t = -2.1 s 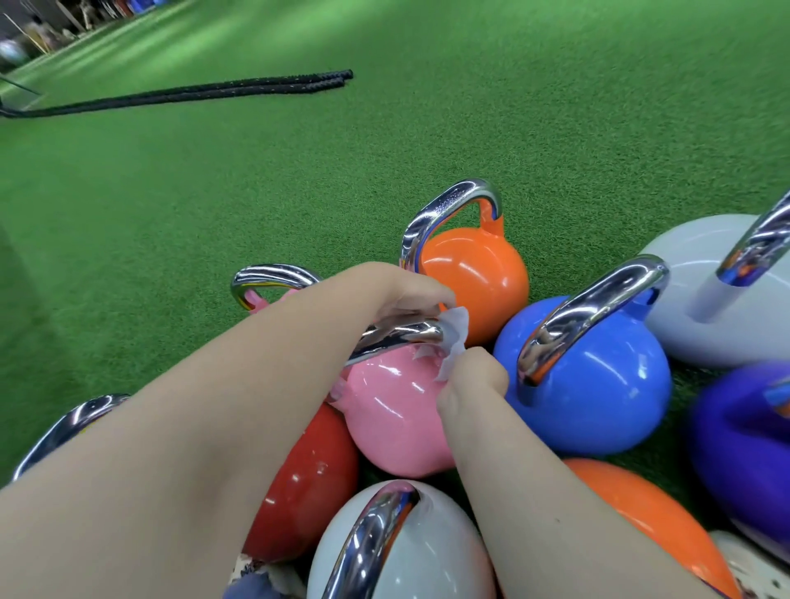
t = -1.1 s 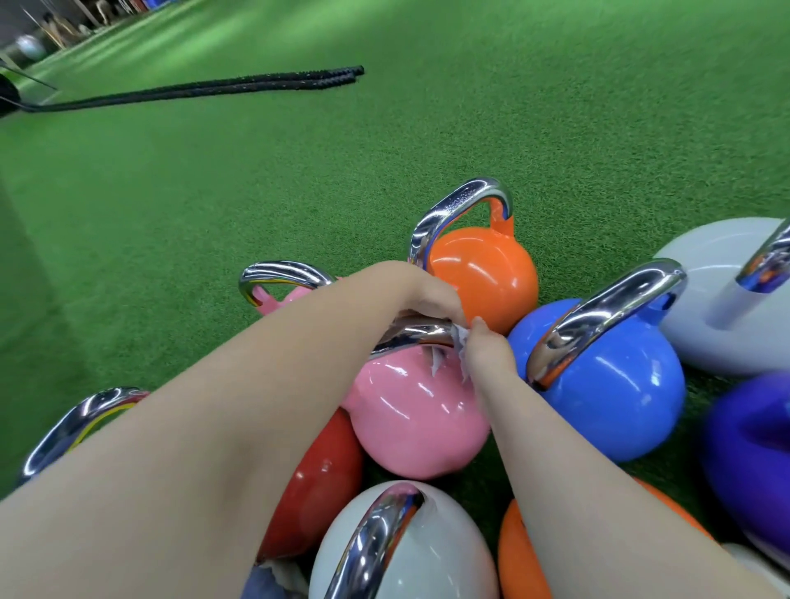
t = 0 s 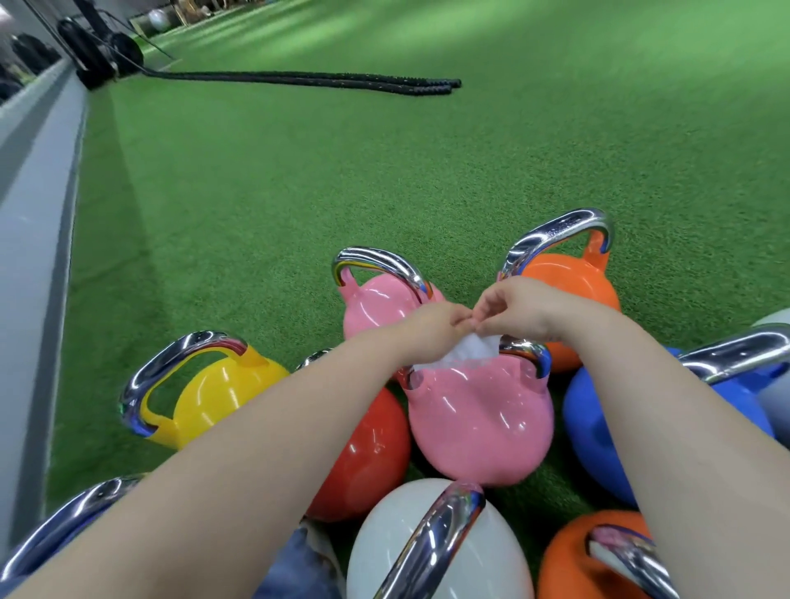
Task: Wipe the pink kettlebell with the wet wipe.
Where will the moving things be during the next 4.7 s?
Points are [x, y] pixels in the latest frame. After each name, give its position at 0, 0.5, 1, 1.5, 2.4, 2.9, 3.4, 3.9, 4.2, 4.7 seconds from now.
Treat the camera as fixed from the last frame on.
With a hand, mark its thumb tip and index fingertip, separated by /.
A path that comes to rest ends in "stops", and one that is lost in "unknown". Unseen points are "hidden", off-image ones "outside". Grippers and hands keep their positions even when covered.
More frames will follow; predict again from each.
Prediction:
white wet wipe: [467, 351] [416, 356] [418, 358] [415, 398] [407, 380] [406, 381] [431, 341] [409, 379] [412, 389] [414, 353]
left hand: [474, 318]/[467, 339] [412, 333]/[420, 332] [417, 347]/[422, 360] [403, 375]/[422, 367] [400, 378]/[413, 362] [413, 387]/[417, 367] [442, 378]/[456, 327] [429, 408]/[404, 356] [428, 433]/[423, 384] [425, 406]/[410, 340]
right hand: [473, 332]/[472, 331] [430, 326]/[419, 340] [437, 319]/[438, 330] [396, 380]/[383, 386] [428, 403]/[406, 378] [418, 395]/[399, 384] [435, 373]/[424, 349] [423, 401]/[398, 365] [415, 403]/[400, 373] [433, 393]/[420, 357]

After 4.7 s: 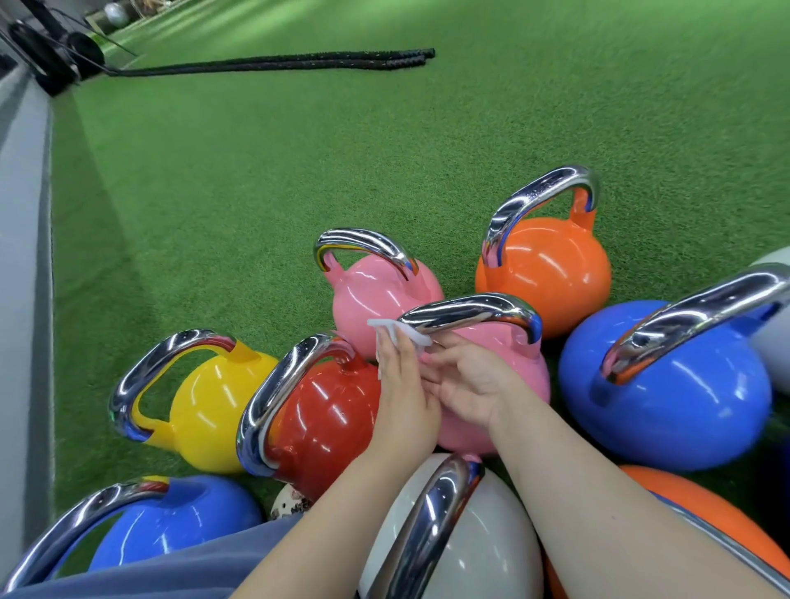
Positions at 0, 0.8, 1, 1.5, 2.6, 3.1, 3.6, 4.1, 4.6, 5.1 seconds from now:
white wet wipe: [401, 331] [439, 318] [478, 312] [505, 319] [495, 307] [486, 306] [486, 305] [525, 329] [521, 313] [522, 323]
left hand: [418, 383]/[396, 318] [420, 380]/[442, 321] [470, 366]/[493, 324] [452, 341]/[479, 288] [454, 405]/[467, 357] unknown
right hand: [424, 369]/[407, 334] [444, 326]/[442, 318] [487, 317]/[467, 315] [528, 354]/[517, 351] [511, 289]/[481, 291] [491, 289]/[469, 310] [507, 284]/[470, 296] [557, 328]/[487, 338] [511, 329]/[538, 295] [509, 327]/[532, 300]

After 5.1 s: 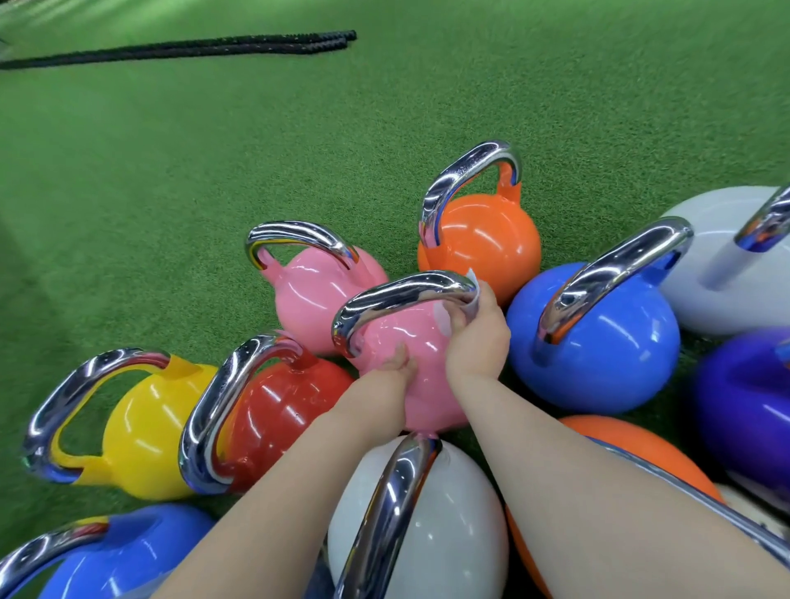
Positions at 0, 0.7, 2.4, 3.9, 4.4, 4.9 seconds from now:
white wet wipe: [464, 298] [469, 315] [455, 273] [467, 327] [467, 318] [415, 278]
left hand: [387, 398]/[416, 347] [391, 395]/[416, 346] [393, 399]/[414, 352] [443, 341]/[457, 315] [444, 328]/[470, 296] [438, 358]/[443, 305]
right hand: [452, 303]/[471, 274] [444, 307]/[460, 314] [454, 286]/[447, 276] unknown

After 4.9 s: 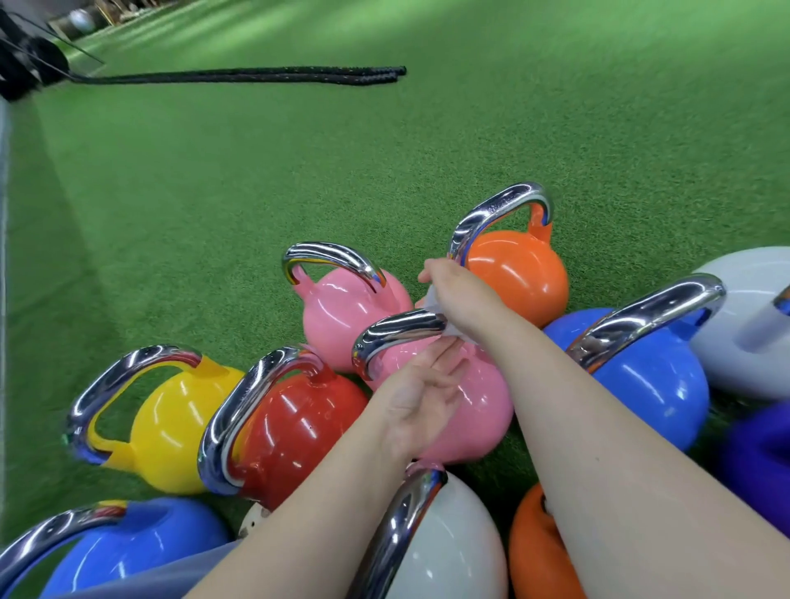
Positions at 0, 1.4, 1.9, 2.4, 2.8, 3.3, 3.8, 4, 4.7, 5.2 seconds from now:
white wet wipe: [437, 309] hidden hidden [431, 324] [384, 335] [365, 361] [369, 378] [365, 364] [374, 358] [381, 396]

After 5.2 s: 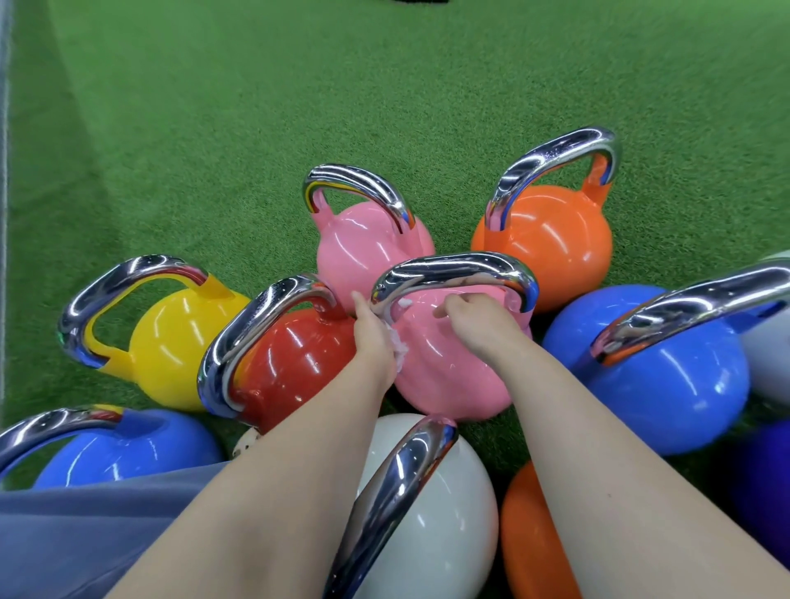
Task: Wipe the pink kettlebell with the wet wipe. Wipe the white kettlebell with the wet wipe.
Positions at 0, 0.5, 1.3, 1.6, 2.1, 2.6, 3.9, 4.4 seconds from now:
white wet wipe: [394, 342] [412, 323] [373, 382] [340, 418] [339, 467] [361, 520] [395, 490] [342, 566]
left hand: [354, 287]/[409, 302] [400, 334]/[403, 298] [377, 361]/[380, 357] [320, 361]/[362, 375] [325, 420]/[377, 392] [354, 493]/[322, 497] [399, 508]/[368, 486] [346, 589]/[335, 586]
right hand: [454, 298]/[441, 309] [444, 303]/[437, 317] [451, 318]/[437, 321] [458, 342]/[442, 338] [301, 491]/[317, 489] [408, 440]/[406, 481] [414, 530]/[381, 536] [357, 588]/outside

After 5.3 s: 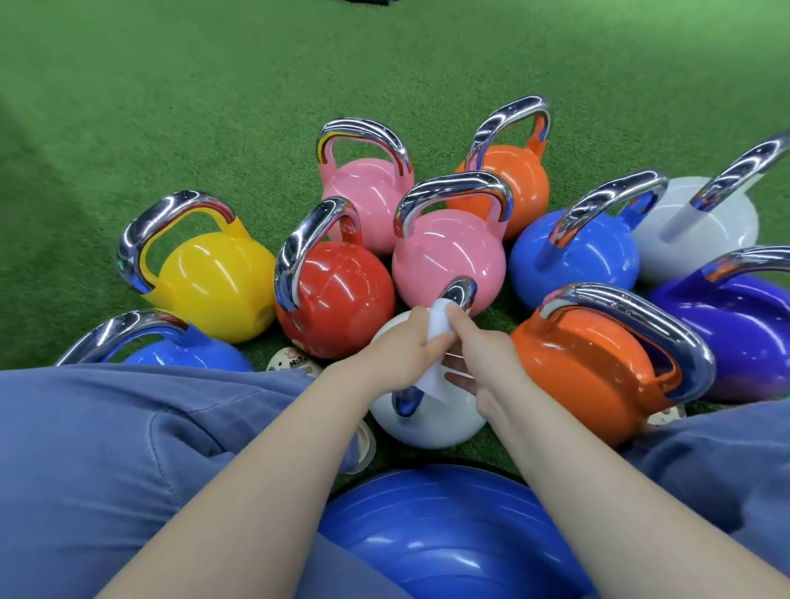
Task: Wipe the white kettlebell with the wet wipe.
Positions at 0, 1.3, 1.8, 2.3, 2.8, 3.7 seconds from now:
white wet wipe: [438, 340] [408, 410] [404, 420] [408, 418] [409, 420] [435, 415]
left hand: [453, 331]/[433, 328] [405, 412]/[395, 353] [398, 405]/[410, 348] [377, 378]/[383, 324] [399, 416]/[396, 382] [445, 438]/[459, 405]
right hand: [446, 302]/[436, 317] [397, 410]/[406, 401] [416, 417]/[415, 388] [429, 417]/[415, 388] [434, 413]/[420, 391] [455, 426]/[453, 435]

